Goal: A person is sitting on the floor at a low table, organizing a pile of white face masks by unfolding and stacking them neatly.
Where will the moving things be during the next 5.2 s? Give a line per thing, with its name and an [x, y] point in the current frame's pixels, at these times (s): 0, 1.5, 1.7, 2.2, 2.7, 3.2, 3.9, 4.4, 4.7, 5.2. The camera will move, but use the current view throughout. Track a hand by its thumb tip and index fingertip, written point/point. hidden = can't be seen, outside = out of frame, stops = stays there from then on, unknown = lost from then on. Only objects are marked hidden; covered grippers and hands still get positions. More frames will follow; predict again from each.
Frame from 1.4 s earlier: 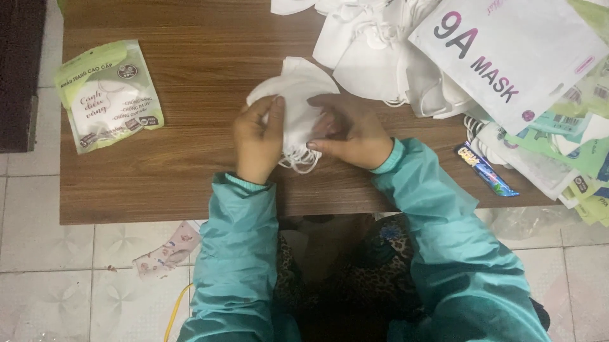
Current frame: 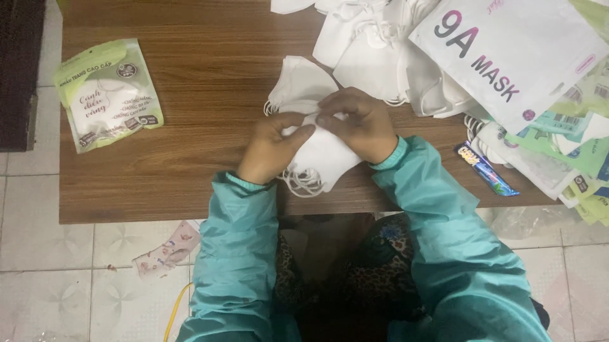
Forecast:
stack of white face masks: [319, 147] [247, 82] [247, 83] [247, 82] [245, 82] [300, 122] [278, 102] [256, 87] stops
white face mask: [304, 84] [304, 84] [318, 94] [317, 94] [335, 88] [317, 127] [300, 102] hidden hidden hidden
white face mask: hidden hidden hidden hidden hidden hidden hidden [321, 96] [320, 95] [330, 86]
left hand: [312, 125]/[308, 122] [226, 86]/[227, 79] [227, 86]/[226, 79] [227, 87]/[228, 80] [228, 83]/[229, 77] [271, 102]/[281, 100] [255, 95]/[258, 93] [233, 84]/[237, 80] stops
right hand: [322, 119]/[321, 114] [346, 103]/[346, 86] [335, 105]/[337, 86] [330, 109]/[334, 92] [361, 89]/[357, 73] [327, 118]/[322, 103] [331, 108]/[329, 92] [326, 111]/[338, 78] [325, 109]/[340, 72] [344, 90]/[351, 68]

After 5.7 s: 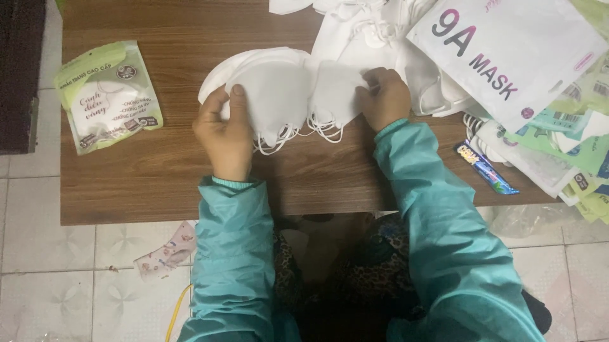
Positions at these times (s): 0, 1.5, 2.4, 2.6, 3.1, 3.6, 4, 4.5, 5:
stack of white face masks: [257, 92] [257, 96] [306, 125] [297, 113] [277, 96] [309, 108] [295, 104] [309, 111] [313, 115]
white face mask: [337, 93] [340, 95] [315, 131] hidden hidden hidden hidden hidden hidden
white mask with cut-out ear holes: hidden hidden hidden hidden hidden [388, 54] [351, 99] [320, 113] [320, 118]
left hand: [236, 89]/[238, 85] [245, 93]/[238, 88] [288, 107]/[289, 105] [273, 103]/[274, 100] [253, 94]/[256, 90] [284, 96]/[287, 95] [280, 91]/[282, 92] [283, 92]/[287, 90] [285, 94]/[290, 89]
right hand: [361, 89]/[366, 77] [358, 102]/[363, 91] [327, 123]/[328, 112] [353, 90]/[352, 90] [345, 109]/[362, 84] [410, 59]/[413, 55] [379, 84]/[380, 80] [349, 101]/[345, 100] [329, 112]/[354, 64]

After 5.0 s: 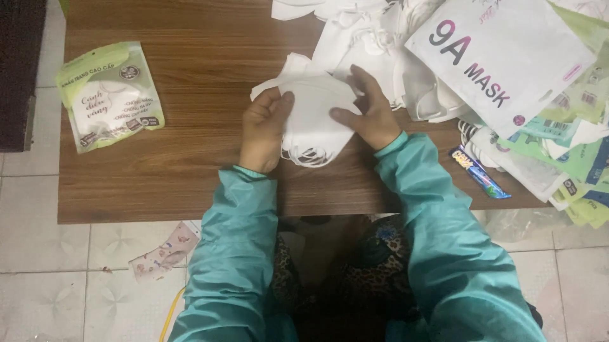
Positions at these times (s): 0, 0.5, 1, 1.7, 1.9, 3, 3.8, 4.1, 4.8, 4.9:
stack of white face masks: [312, 116] [317, 123] [221, 78] [227, 78] [252, 87] [304, 117] [264, 97] [263, 97] [293, 110] [295, 112]
white face mask: hidden hidden [298, 93] [306, 95] [325, 101] [314, 125] hidden hidden hidden hidden
white face mask: hidden hidden hidden hidden hidden hidden [324, 105] [324, 104] [306, 118] [306, 120]
left hand: [286, 95]/[291, 90] [309, 115]/[314, 101] [191, 83]/[183, 69] [201, 81]/[196, 65] [227, 83]/[227, 69] [294, 101]/[289, 94] [254, 89]/[256, 83] [251, 90]/[253, 84] [265, 93]/[274, 90] [269, 94]/[280, 91]
right hand: [328, 113]/[352, 69] [329, 112]/[334, 98] [310, 110]/[316, 90] [305, 111]/[315, 75] [337, 106]/[352, 73] [340, 104]/[338, 100] [341, 112]/[355, 86] [349, 99]/[352, 87] [334, 108]/[333, 103] [331, 109]/[330, 105]

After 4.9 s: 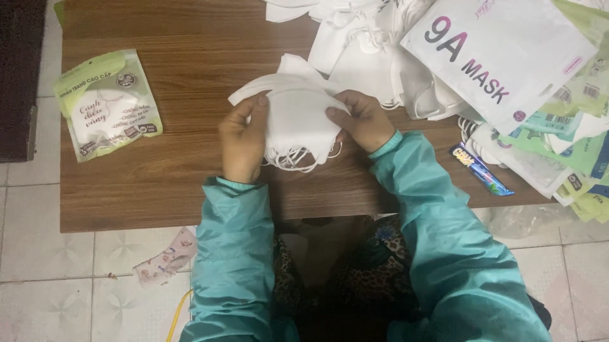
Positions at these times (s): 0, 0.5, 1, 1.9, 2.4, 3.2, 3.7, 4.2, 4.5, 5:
stack of white face masks: [290, 115] [294, 119] [245, 98] [251, 100] [251, 99] [257, 102] [295, 118] [297, 119] [257, 101] [252, 100]
white face mask: hidden hidden [317, 105] [318, 108] [317, 110] [320, 117] [305, 125] [306, 125] hidden hidden
left hand: [262, 98]/[273, 94] [273, 104]/[278, 99] [220, 91]/[224, 83] [227, 92]/[232, 84] [227, 92]/[232, 84] [240, 94]/[246, 87] [265, 100]/[274, 96] [275, 104]/[280, 100] [237, 95]/[240, 88] [231, 93]/[234, 85]
right hand: [327, 110]/[326, 106] [324, 112]/[323, 108] [335, 113]/[343, 93] [330, 119]/[346, 85] [335, 113]/[337, 92] [341, 105]/[342, 94] [324, 113]/[324, 104] [324, 112]/[325, 104] [333, 104]/[339, 93] [331, 120]/[341, 85]

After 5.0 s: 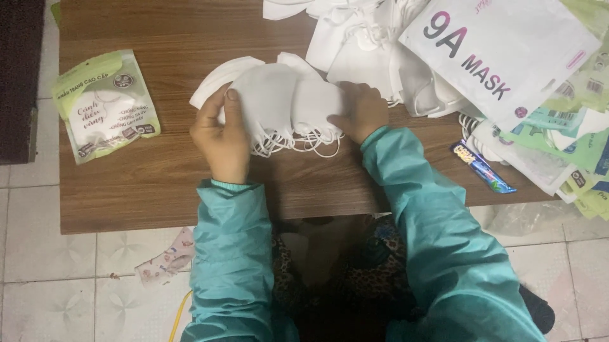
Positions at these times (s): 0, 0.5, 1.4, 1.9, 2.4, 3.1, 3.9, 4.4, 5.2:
stack of white face masks: [251, 100] [251, 100] [277, 108] [289, 112] [258, 101] [260, 101] [240, 98] [272, 107] [279, 109]
white face mask: [318, 107] [317, 110] [302, 114] [300, 118] hidden hidden hidden hidden hidden
white face mask: hidden hidden hidden hidden [322, 112] [321, 112] [322, 99] [300, 112] [294, 114]
left hand: [230, 93]/[233, 85] [230, 93]/[233, 85] [252, 95]/[256, 89] [263, 98]/[265, 91] [230, 91]/[234, 84] [234, 92]/[237, 84] [229, 93]/[230, 84] [248, 97]/[252, 89] [250, 96]/[254, 89]
right hand: [331, 119]/[341, 84] [338, 100]/[341, 92] [336, 94]/[336, 89] [329, 97]/[330, 93] [339, 101]/[343, 89] [331, 114]/[341, 91] [354, 90]/[354, 80] [334, 99]/[334, 92] [326, 97]/[324, 98]

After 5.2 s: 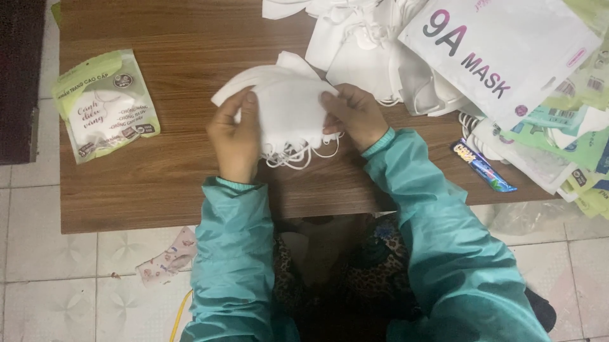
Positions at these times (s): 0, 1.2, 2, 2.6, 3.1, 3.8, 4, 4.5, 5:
stack of white face masks: [278, 109] [260, 103] stops
white face mask: hidden [321, 108] [325, 101] [333, 88] [335, 85] [336, 88] [337, 88] [333, 83] [336, 80]
right hand: [325, 97]/[323, 98] [325, 115]/[341, 86] [338, 97]/[346, 88] [353, 82]/[363, 76] [364, 73]/[363, 66] [365, 82]/[368, 73] [368, 82]/[369, 74] [363, 76]/[365, 75] [370, 71]/[371, 67]

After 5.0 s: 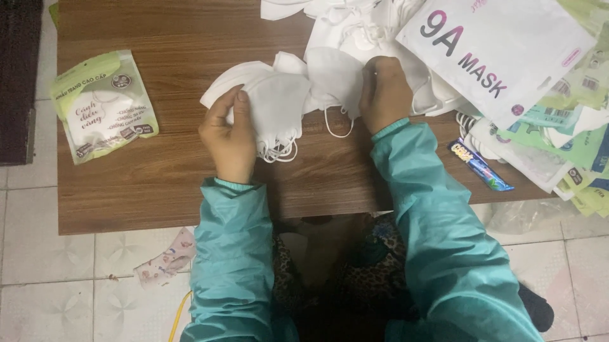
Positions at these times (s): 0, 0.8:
right hand: [368, 72]/[370, 67] [380, 69]/[385, 67]

